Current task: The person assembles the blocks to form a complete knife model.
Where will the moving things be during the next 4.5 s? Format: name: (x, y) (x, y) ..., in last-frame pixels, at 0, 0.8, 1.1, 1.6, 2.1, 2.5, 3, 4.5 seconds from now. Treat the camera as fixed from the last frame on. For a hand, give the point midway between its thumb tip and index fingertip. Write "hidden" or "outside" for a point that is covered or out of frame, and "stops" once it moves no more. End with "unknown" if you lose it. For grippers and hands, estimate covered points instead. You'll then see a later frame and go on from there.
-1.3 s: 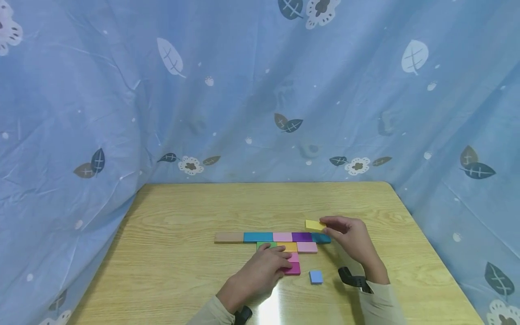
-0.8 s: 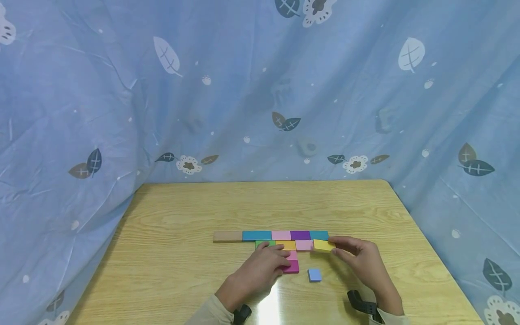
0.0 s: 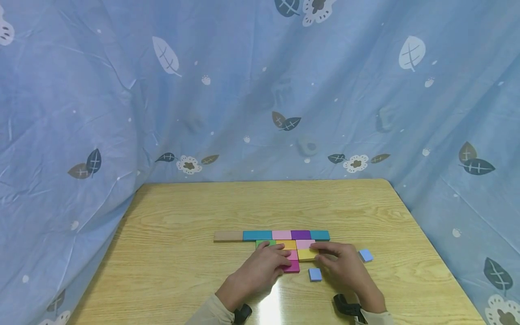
small light blue square block: (366, 255) (366, 255) (366, 255) (366, 256) (364, 257) (364, 256) (363, 255) (320, 244)
right hand: (315, 255) (315, 255) (342, 246) (369, 253) (369, 255) (368, 255) (366, 254) (322, 245)

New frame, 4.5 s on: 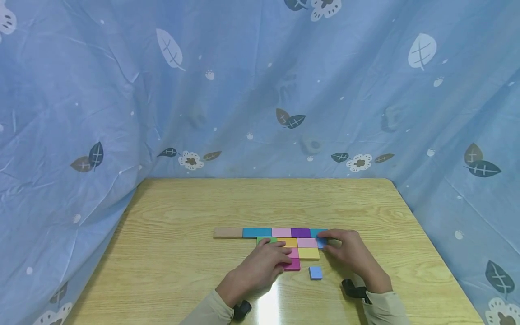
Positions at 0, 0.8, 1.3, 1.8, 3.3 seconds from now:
small light blue square block: (316, 273) (316, 273) (316, 273) (315, 273) (304, 263)
right hand: (323, 244) (343, 252) (331, 267) (318, 274) (307, 267)

